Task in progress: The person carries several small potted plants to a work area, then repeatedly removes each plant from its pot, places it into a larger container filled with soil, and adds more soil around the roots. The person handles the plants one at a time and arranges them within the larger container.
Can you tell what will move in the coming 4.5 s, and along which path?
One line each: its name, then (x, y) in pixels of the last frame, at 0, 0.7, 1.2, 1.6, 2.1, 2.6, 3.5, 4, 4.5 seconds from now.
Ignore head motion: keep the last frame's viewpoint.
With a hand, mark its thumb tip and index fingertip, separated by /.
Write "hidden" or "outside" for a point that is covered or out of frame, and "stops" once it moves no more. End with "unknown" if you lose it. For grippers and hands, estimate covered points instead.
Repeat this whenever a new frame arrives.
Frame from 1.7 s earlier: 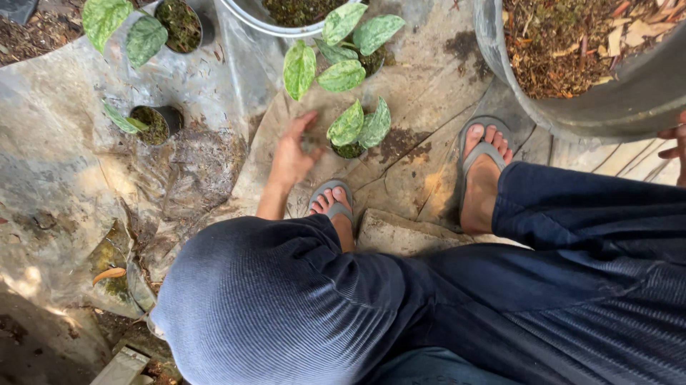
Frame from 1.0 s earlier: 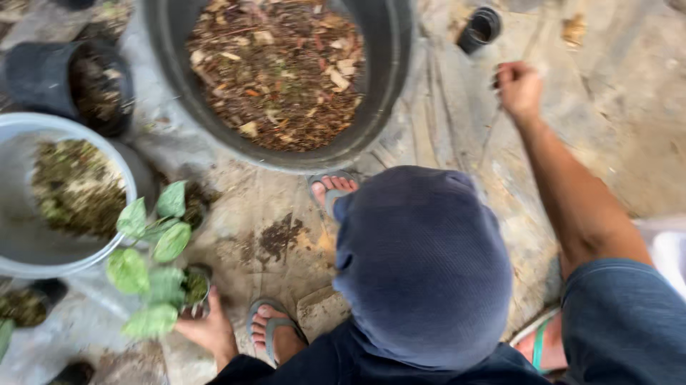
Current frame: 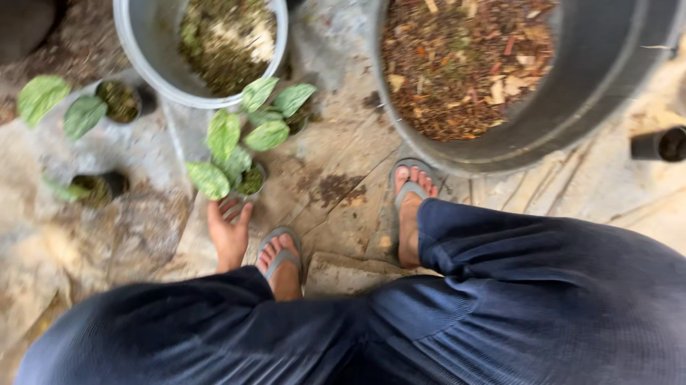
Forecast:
small potted plant with variegated leaves: (240, 178) (240, 178) (240, 178) (240, 178) (240, 178) (240, 178) (240, 178) (247, 177) (274, 201)
small black plastic pot: hidden (440, 42) (454, 55) (460, 55) (460, 55) (459, 45) (466, 50) (432, 56) (432, 56)
left hand: (250, 206)/(225, 192) (233, 221)/(208, 212) (239, 220)/(218, 210) (239, 221)/(220, 213) (239, 220)/(219, 211) (239, 219)/(220, 210) (259, 203)/(235, 197) (286, 183)/(268, 175) (309, 228)/(285, 199)

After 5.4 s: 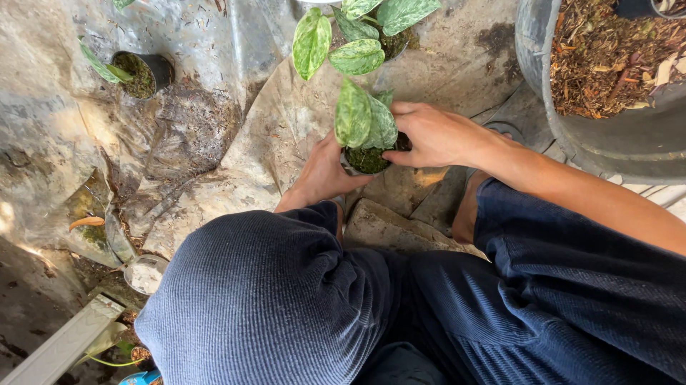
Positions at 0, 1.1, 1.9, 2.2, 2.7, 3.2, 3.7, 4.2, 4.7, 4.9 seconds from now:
small potted plant with variegated leaves: (364, 148) (370, 152) (370, 150) (372, 151) (373, 151) (369, 141) (374, 144) (365, 131) (367, 140) (365, 140)
single-leaf cutting with mossy roots: (382, 126) (391, 129) (392, 125) (396, 127) (403, 128) (410, 118) (408, 128) (400, 111) (395, 127) (389, 125)
left hand: (374, 179)/(366, 122) (376, 183)/(369, 123) (377, 182)/(374, 132) (376, 181)/(375, 133) (376, 178)/(374, 133) (378, 171)/(369, 124) (376, 170)/(374, 128) (376, 151)/(368, 119) stops
right hand: (389, 160)/(386, 135) (393, 163)/(414, 139) (395, 163)/(389, 131) (400, 164)/(393, 139) (399, 164)/(388, 141) (403, 160)/(399, 138) (391, 164)/(392, 130) (373, 148)/(372, 111) (374, 157)/(374, 124) (381, 158)/(384, 127)

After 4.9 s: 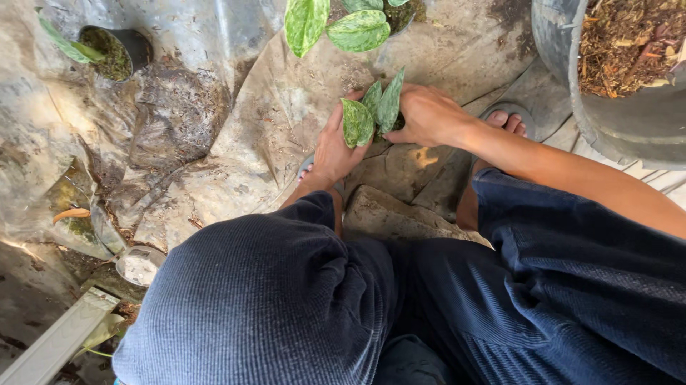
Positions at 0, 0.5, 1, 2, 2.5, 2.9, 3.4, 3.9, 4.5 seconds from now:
small potted plant with variegated leaves: (364, 123) (364, 123) (362, 125) (357, 123) (213, 63) (154, 20) stops
single-leaf cutting with mossy roots: (390, 106) (421, 91) (442, 63) (543, 53) (648, 41) outside outside outside outside
left hand: (371, 133)/(365, 102) (372, 132)/(359, 93) (370, 137)/(368, 107) (381, 150)/(351, 96) (256, 53)/(205, 48) outside (223, 83)/(195, 76) outside (605, 15)/outside
right hand: (381, 142)/(384, 108) (402, 134)/(414, 112) (408, 107)/(427, 88) (466, 104)/(487, 81) unknown

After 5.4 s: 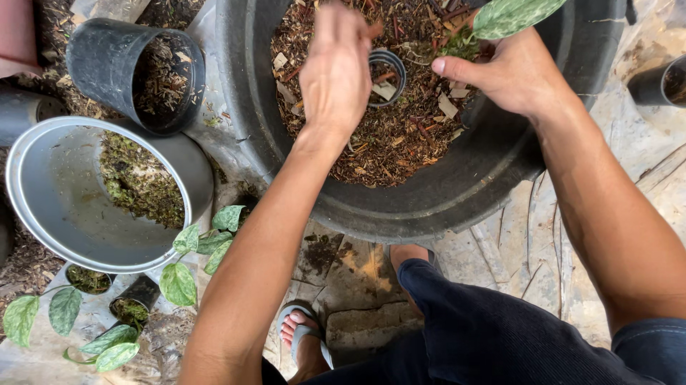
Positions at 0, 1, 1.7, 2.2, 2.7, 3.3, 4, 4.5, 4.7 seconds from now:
small black plastic pot: (384, 78) (376, 76) (381, 78) (384, 78) (385, 85) (385, 93) (388, 93) (380, 98) (377, 94)
single-leaf cutting with mossy roots: (502, 21) (428, 54) (413, 57) (402, 60) (401, 60) (399, 61) (397, 60) (384, 60) (357, 72)
left hand: (355, 33)/outside (380, 99)/(374, 68) unknown
right hand: (439, 66)/(446, 29) (380, 101)/(399, 59) unknown

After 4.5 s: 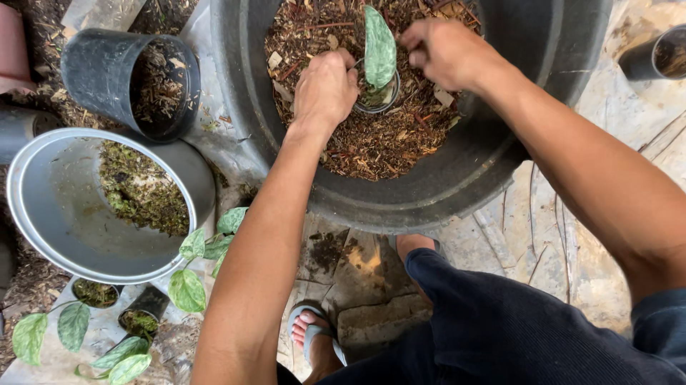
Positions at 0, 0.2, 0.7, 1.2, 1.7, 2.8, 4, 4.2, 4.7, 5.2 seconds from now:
small black plastic pot: (376, 91) (372, 87) (374, 77) (376, 88) (372, 78) (375, 83) (371, 85) (376, 86) (384, 82) hidden
single-leaf cutting with mossy roots: (377, 53) (351, 67) (360, 38) (361, 49) (351, 46) hidden (354, 111) (359, 112) (362, 108) (365, 105)
left hand: (359, 57)/(357, 48) (354, 73)/(350, 65) (397, 63)/(358, 31) (383, 69)/(364, 53) (352, 38)/(355, 24) (368, 92)/(373, 67) (349, 64)/(351, 57) (362, 46)/(360, 45) (364, 83)/(359, 54) (368, 86)/(359, 71)
right hand: (391, 67)/(385, 36) (388, 122)/(398, 64) (417, 87)/(411, 53) (387, 74)/(375, 64) (395, 34)/(360, 21) (396, 82)/(393, 66) (384, 169)/(370, 130) (390, 152)/(361, 127) (421, 116)/(424, 91) (398, 101)/(394, 89)

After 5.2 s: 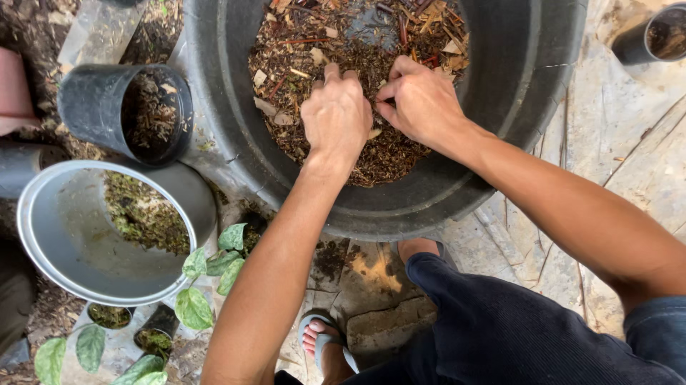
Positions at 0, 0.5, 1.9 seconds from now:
single-leaf cutting with mossy roots: (355, 112) (358, 108) (348, 126)
left hand: (357, 94)/(347, 79) (370, 115)/(354, 94) (368, 70)/(370, 58)
right hand: (389, 105)/(384, 94) (402, 97)/(386, 89) (411, 119)/(381, 109)

